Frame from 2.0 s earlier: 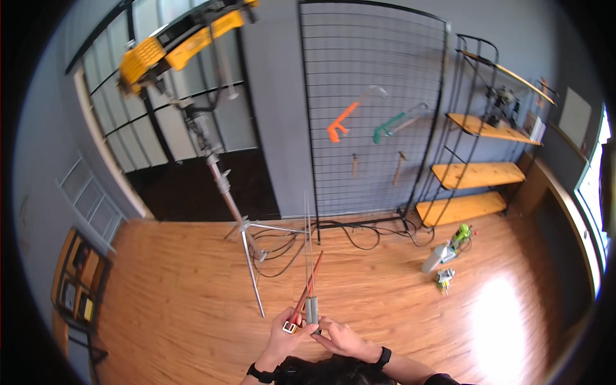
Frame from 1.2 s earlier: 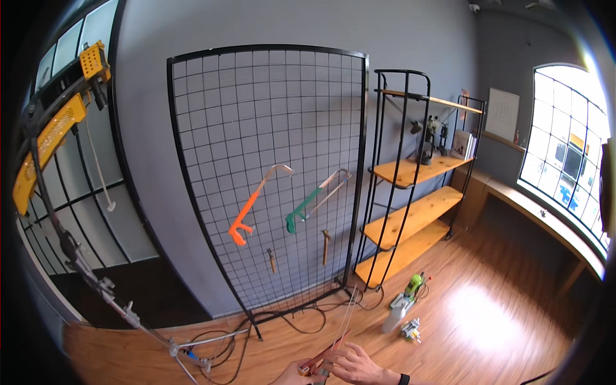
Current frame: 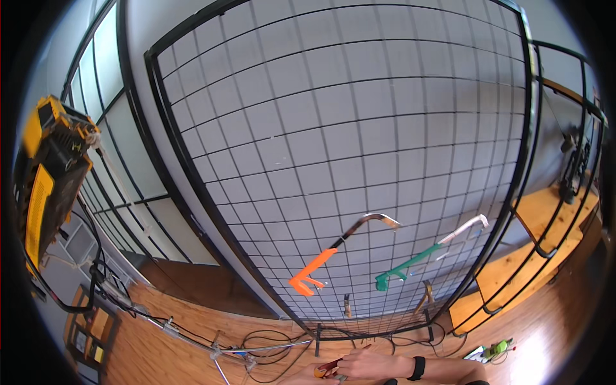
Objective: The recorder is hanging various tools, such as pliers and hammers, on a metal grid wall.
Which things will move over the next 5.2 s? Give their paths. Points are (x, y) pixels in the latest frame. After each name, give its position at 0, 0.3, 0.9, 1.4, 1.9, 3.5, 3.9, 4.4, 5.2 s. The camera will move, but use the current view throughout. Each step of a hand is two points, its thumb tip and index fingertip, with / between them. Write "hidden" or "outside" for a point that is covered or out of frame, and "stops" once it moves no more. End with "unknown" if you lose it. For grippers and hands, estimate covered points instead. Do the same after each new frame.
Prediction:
gray-handled hand saw: (339, 376) (329, 340) (311, 225) (311, 220) (314, 223) (304, 210) (291, 210) stops
red triangle square with yellow base: (327, 369) (291, 330) (246, 324) (240, 318) (246, 316) (247, 317) (247, 323) (268, 309) (405, 372)
left hand: (338, 380)/(343, 360) (286, 348)/(288, 339) (218, 337)/(222, 329) (210, 332)/(216, 328) (215, 329)/(220, 326) (220, 331)/(225, 333) (217, 333)/(224, 333) (230, 313)/(239, 321) outside
right hand: (350, 374)/(341, 370) (329, 344)/(327, 334) (286, 208)/(293, 204) (292, 208)/(298, 202) (293, 208)/(304, 207) (285, 165)/(287, 160) (268, 214)/(270, 204) (269, 338)/(276, 324) outside

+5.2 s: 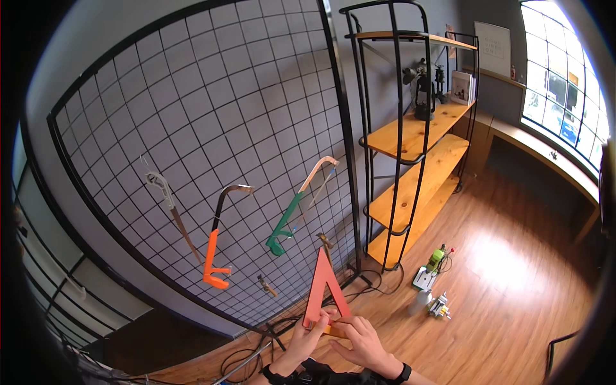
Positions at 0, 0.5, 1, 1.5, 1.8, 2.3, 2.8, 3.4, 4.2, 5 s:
red triangle square with yellow base: (325, 295) (377, 275) (352, 220) (293, 140) (276, 109) (265, 94) (262, 79) (254, 84) (260, 97) (263, 107)
left hand: (325, 318)/(329, 319) (382, 316)/(378, 308) (345, 252)/(354, 247) (286, 161)/(275, 139) (267, 93)/(239, 85) (249, 67)/(256, 77) (238, 59)/(257, 69) (222, 64)/(255, 72) (259, 87)/(250, 77) (278, 138)/(278, 117)
right hand: (333, 341)/(336, 325) (373, 322)/(379, 303) (360, 267)/(358, 249) (311, 184)/(301, 164) (293, 146)/(283, 128) (287, 127)/(277, 111) (286, 107)/(277, 96) (280, 113)/(271, 99) (286, 124)/(275, 111) (284, 138)/(278, 130)

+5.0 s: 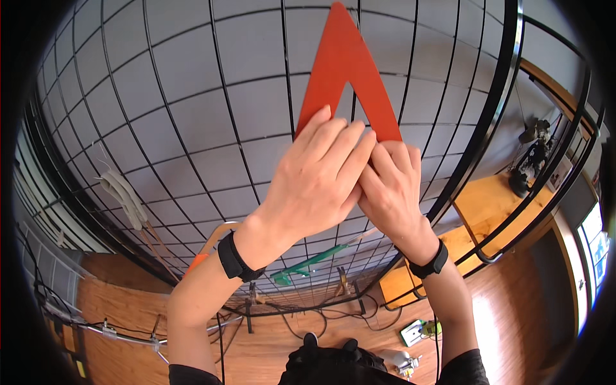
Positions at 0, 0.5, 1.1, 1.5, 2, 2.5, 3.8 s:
red triangle square with yellow base: (346, 96) (379, 106) (411, 91) (410, 96) (410, 105) (406, 116) (399, 131)
left hand: (350, 177)/(370, 137) (341, 148)/(328, 72) (369, 55)/(365, 13) (378, 49)/outside (366, 48)/(355, 38) (353, 38)/(349, 34) (362, 22)/(353, 26)
right hand: (360, 174)/(358, 157) (373, 175)/(372, 143) (407, 164)/(414, 124) (410, 169)/(418, 133) (414, 180)/(425, 147) (411, 190)/(421, 157) (402, 206)/(413, 174)

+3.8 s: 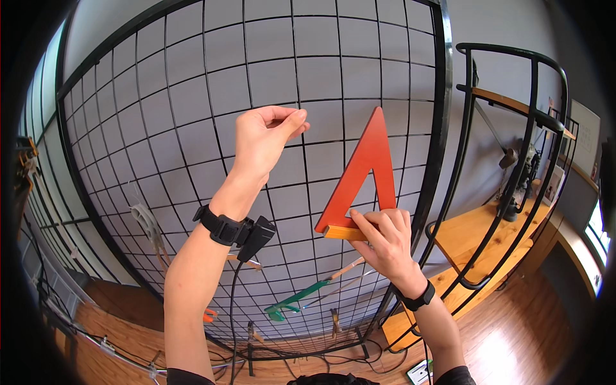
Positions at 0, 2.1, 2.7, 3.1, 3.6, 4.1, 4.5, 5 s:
red triangle square with yellow base: (366, 184) (301, 132) (300, 149) (302, 143) (308, 154) stops
left hand: (303, 112)/(302, 114) (238, 95)/(292, 108) (268, 120)/(289, 121) (283, 212)/(284, 184) (313, 347)/(317, 334) outside outside outside
right hand: (358, 241)/(357, 214) (322, 194)/(305, 163) (318, 204)/(302, 180) (322, 200)/(306, 179) (320, 319)/(318, 314) outside outside outside

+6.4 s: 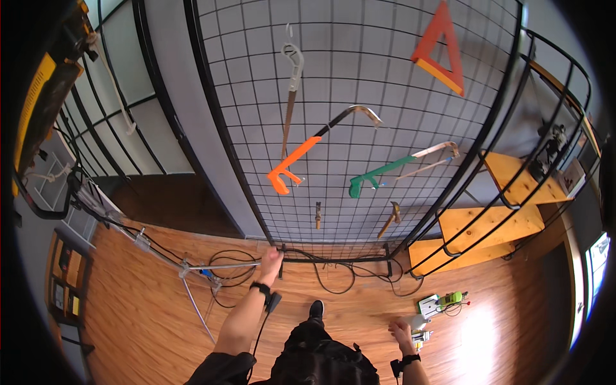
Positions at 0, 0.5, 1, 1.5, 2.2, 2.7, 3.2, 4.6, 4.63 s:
left hand: (283, 253)/(277, 249) (289, 191)/(278, 188) (282, 191)/(271, 186) (286, 195)/(276, 191) (361, 201)/(350, 191) (356, 195)/(350, 191) (316, 277)/(315, 275) (263, 337)/(264, 337) (260, 338)/(260, 339)
right hand: (393, 322)/(391, 323) (379, 265)/(378, 263) (374, 284)/(374, 282) (371, 290)/(371, 289) (385, 311)/(384, 311) (370, 367)/(367, 368) (388, 341)/(386, 342) (369, 365)/(367, 365) (365, 371)/(363, 370)

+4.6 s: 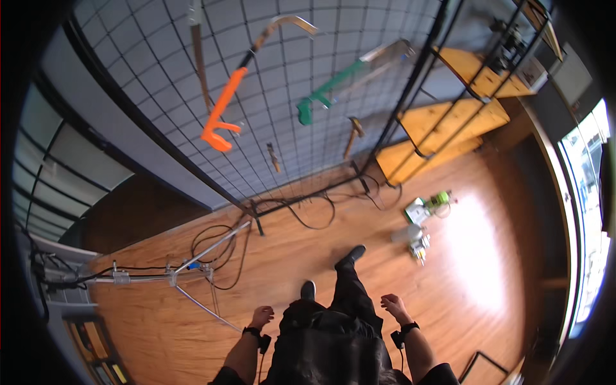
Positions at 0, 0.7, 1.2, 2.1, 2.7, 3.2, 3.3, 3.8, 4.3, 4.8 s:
left hand: (273, 310)/(274, 310) (318, 291)/(316, 290) (348, 325)/(347, 319) (494, 302)/(491, 299) (487, 279)/(484, 280) (506, 271)/(505, 272) (516, 255)/(515, 255) (541, 242)/(538, 239) (536, 247)/(534, 249) (544, 210)/(542, 210)
right hand: (385, 300)/(383, 300) (369, 370)/(366, 369) outside/(377, 384) (437, 374)/(435, 374) (493, 340)/(491, 341) (526, 309)/(522, 312) (523, 314)/(521, 316) (523, 302)/(521, 303) (552, 259)/(551, 260) (557, 248)/(555, 249)

